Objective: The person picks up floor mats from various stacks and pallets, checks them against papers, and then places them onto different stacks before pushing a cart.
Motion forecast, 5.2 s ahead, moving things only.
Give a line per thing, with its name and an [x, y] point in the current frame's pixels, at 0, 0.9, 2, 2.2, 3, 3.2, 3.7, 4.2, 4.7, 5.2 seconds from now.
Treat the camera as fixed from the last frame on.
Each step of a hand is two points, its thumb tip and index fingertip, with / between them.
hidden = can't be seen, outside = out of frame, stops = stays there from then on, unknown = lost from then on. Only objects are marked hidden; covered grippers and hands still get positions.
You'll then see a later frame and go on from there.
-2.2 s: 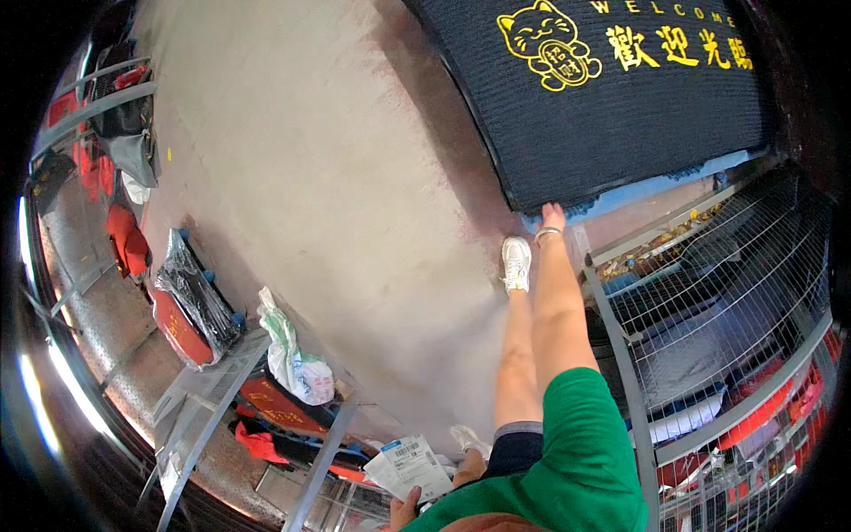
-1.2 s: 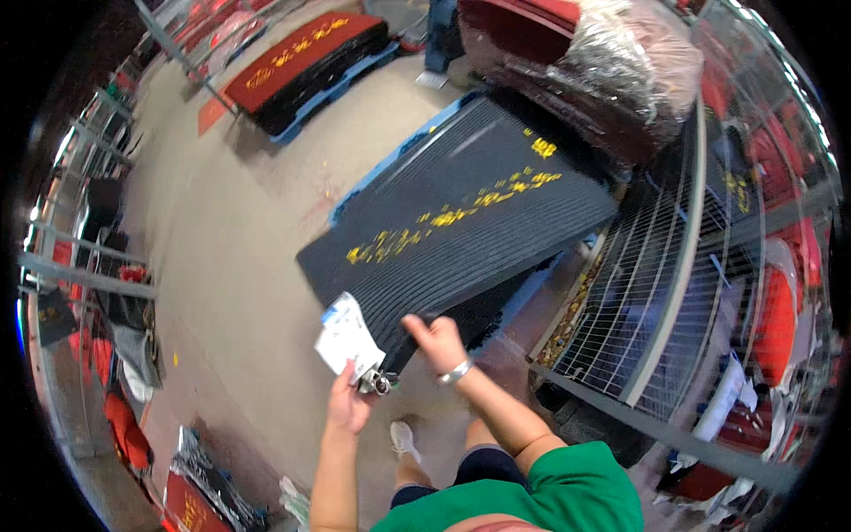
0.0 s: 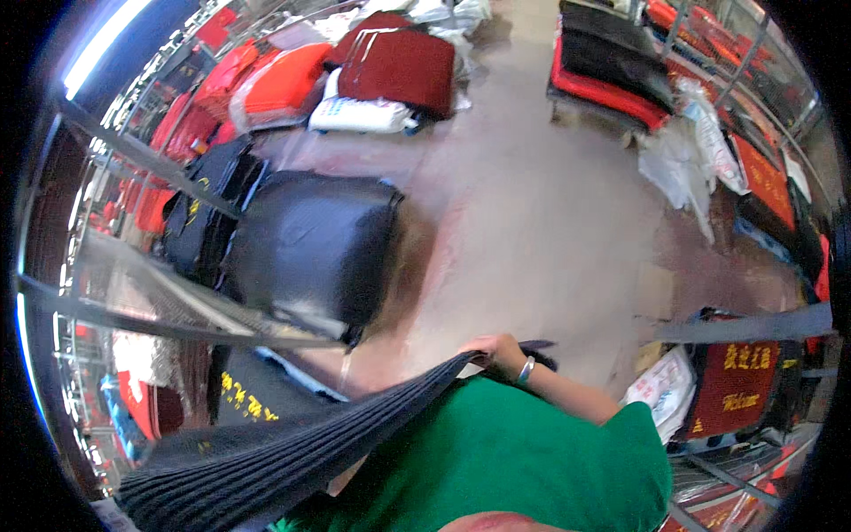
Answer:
black welcome mat with gold cat: [299, 446] [454, 25] outside [631, 31] [605, 58] [610, 56] [608, 56] [604, 51] [604, 32] [601, 4]
bunch of white shipping labels: hidden [282, 18] outside outside [566, 27] [577, 25] [563, 19] [565, 19] [569, 20] [585, 9]
metal bulldog clip: hidden [281, 67] outside outside [561, 31] [572, 29] [559, 22] [558, 22] [567, 16] [578, 9]
white shipping label with blue mark: hidden hidden hidden hidden hidden hidden hidden hidden [571, 19] [555, 46]
left hand: [194, 420]/[188, 405] [301, 41]/[304, 34] outside outside [564, 27]/[564, 30] [574, 24]/[571, 27] [562, 18]/[557, 21] [562, 17]/[561, 21] [564, 18]/[563, 22] [580, 7]/[577, 10]
right hand: [470, 359]/[461, 353] [603, 53]/[604, 48] outside outside [562, 69]/[555, 72] [569, 71]/[565, 72] [554, 68]/[553, 69] [556, 56]/[552, 59] [579, 22]/[580, 25] [550, 42]/[551, 45]

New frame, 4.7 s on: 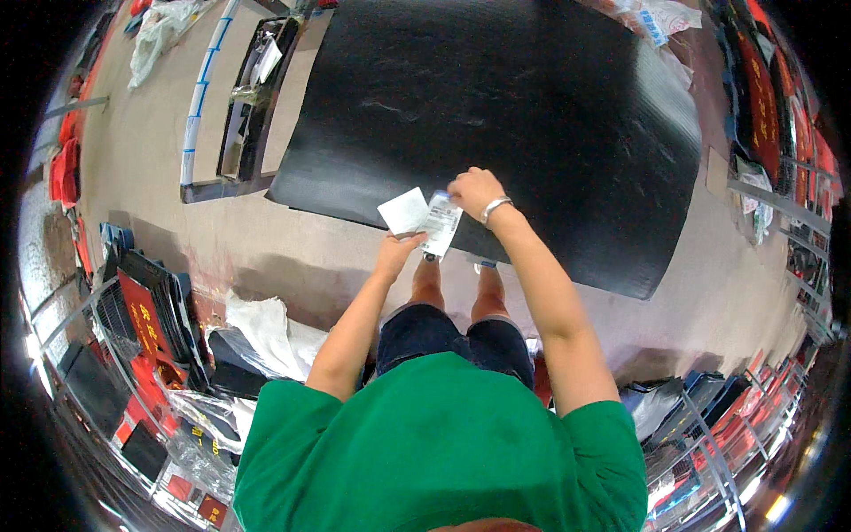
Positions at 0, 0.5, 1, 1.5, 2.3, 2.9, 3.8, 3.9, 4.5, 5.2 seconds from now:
black welcome mat with gold cat: [492, 126] [495, 138] [151, 291] stops
bunch of white shipping labels: [406, 213] [406, 172] [388, 223] [269, 314] [195, 321] [143, 316] [129, 331] [129, 331] [132, 334] [136, 339]
metal bulldog clip: [395, 218] [445, 214] [429, 270] [373, 236] hidden hidden hidden hidden hidden hidden
white shipping label with blue mark: [443, 222] [494, 253] hidden hidden hidden hidden hidden hidden hidden hidden
left hand: [421, 236]/[419, 231] [422, 199]/[431, 209] [408, 255]/[417, 252] [288, 331]/[285, 318] [194, 337]/[200, 332] [158, 339]/[169, 322] [150, 358]/[148, 341] [150, 358]/[149, 341] [154, 356]/[153, 343] [158, 357]/[156, 347]
right hand: [456, 200]/[456, 193] [491, 266]/[489, 261] [463, 291]/[464, 261] [381, 246]/[383, 237] [200, 302]/[202, 297] [141, 320]/[144, 311] [137, 326]/[140, 319] [137, 325]/[139, 317] [135, 319]/[138, 315] [138, 333]/[140, 326]

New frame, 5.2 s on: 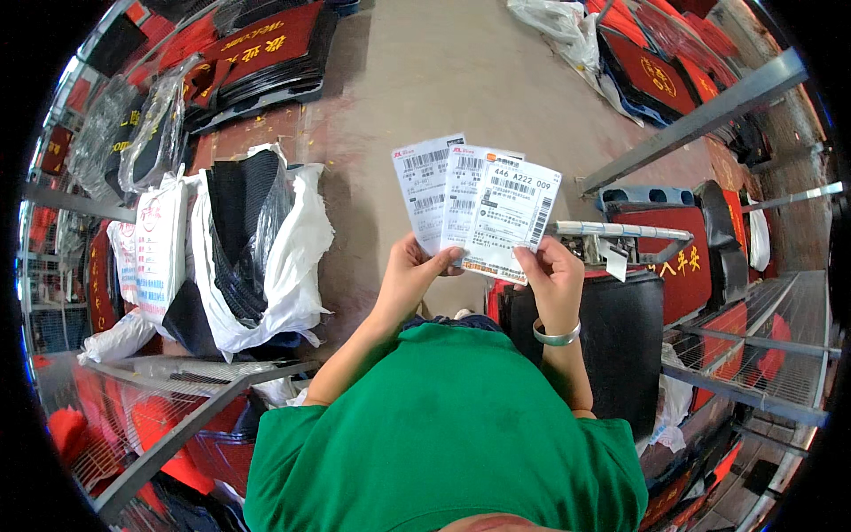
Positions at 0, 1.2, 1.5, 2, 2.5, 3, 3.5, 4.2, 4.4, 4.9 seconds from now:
dark red mat with round gold emblem: [652, 74] [652, 74] [652, 74] [652, 74] [652, 74] [639, 69] [665, 43] outside outside [618, 24]
bunch of white shipping labels: [476, 206] [525, 16] [556, 5] [599, 20] [590, 17] [587, 24] [608, 15] outside outside outside
left hand: [457, 251]/[458, 238] [514, 24]/[518, 29] [548, 8]/[551, 14] [594, 15]/[595, 23] [595, 18]/[593, 24] [593, 24]/[589, 28] [608, 14]/[609, 21] outside outside outside
right hand: [521, 251]/[521, 250] [555, 30]/[546, 39] [574, 16]/[569, 24] [602, 23]/[600, 26] [607, 95]/[604, 96] [625, 108]/[625, 114] [648, 45]/[644, 49] outside [558, 3]/[567, 12] [442, 57]/[450, 59]

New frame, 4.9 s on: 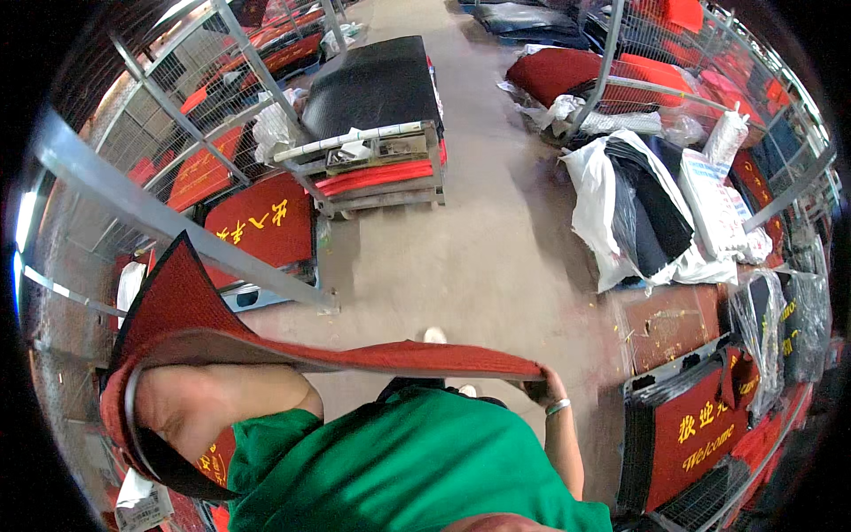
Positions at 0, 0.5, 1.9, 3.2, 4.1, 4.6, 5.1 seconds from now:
dark red mat with round gold emblem: [286, 352] [408, 118] [371, 89] [384, 121] [384, 121] [385, 114] [394, 37]
bunch of white shipping labels: [141, 503] [200, 139] [342, 100] [422, 93] [433, 113] [406, 103] [424, 60]
white shipping label with orange logo: hidden hidden hidden hidden [412, 49] [444, 87] [436, 80]
left hand: [135, 426]/[116, 394] [236, 139]/[232, 124] [357, 96]/[358, 103] [429, 86]/[430, 88] [438, 106]/[438, 108] [416, 97]/[421, 99] [434, 52]/[435, 56]
right hand: [539, 361]/[527, 363] [642, 179]/[630, 178] [407, 48]/[402, 54] [424, 62]/[426, 65] [419, 42]/[418, 42] [458, 80]/[458, 82] [451, 72]/[453, 75]

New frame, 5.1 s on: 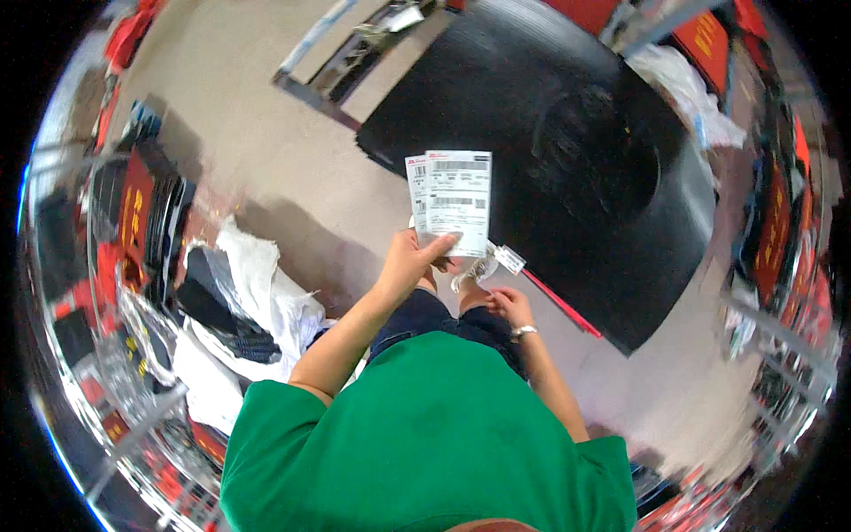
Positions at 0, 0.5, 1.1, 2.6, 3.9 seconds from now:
plain dark red ribbed mat: hidden hidden hidden [456, 527] [441, 474]
bunch of white shipping labels: [451, 202] [400, 232] [223, 304] [453, 474] [493, 482]
left hand: [450, 239]/[454, 240] [413, 289]/[417, 281] [261, 336]/[271, 328] [460, 471]/[463, 457] [488, 485]/[481, 482]
right hand: [497, 293]/[492, 292] [469, 284]/[463, 280] [275, 274]/[293, 272] [397, 459]/[406, 449] [388, 464]/[376, 455]

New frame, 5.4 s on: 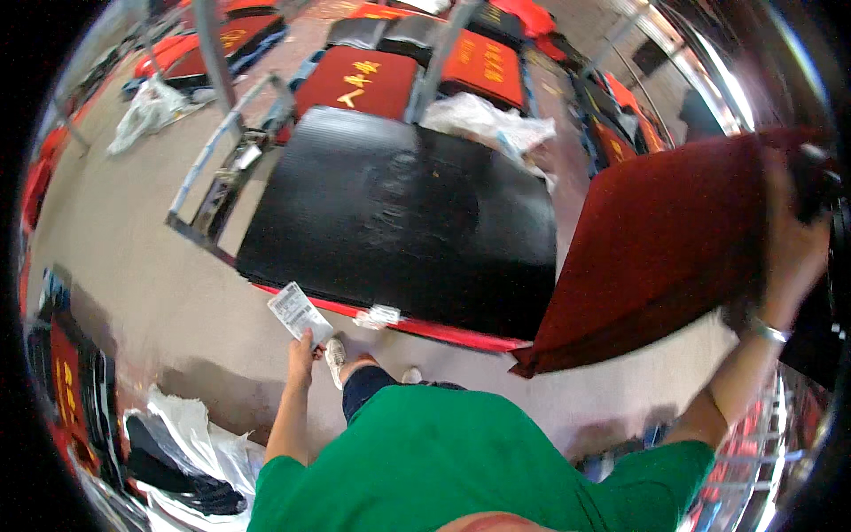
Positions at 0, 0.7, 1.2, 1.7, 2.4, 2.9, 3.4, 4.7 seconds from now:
plain dark red ribbed mat: hidden [384, 185] [401, 181] [404, 177] [403, 211] [426, 217] [390, 218] [387, 218]
bunch of white shipping labels: [300, 314] [284, 308] [313, 252] [333, 180] [268, 296] [281, 291] [317, 290] [272, 270]
left hand: [301, 333]/[314, 345] [287, 320]/[297, 331] [321, 257]/[326, 258] [336, 191]/[335, 199] [277, 297]/[284, 304] [290, 295]/[292, 293] [324, 296]/[327, 300] [282, 280]/[285, 286]

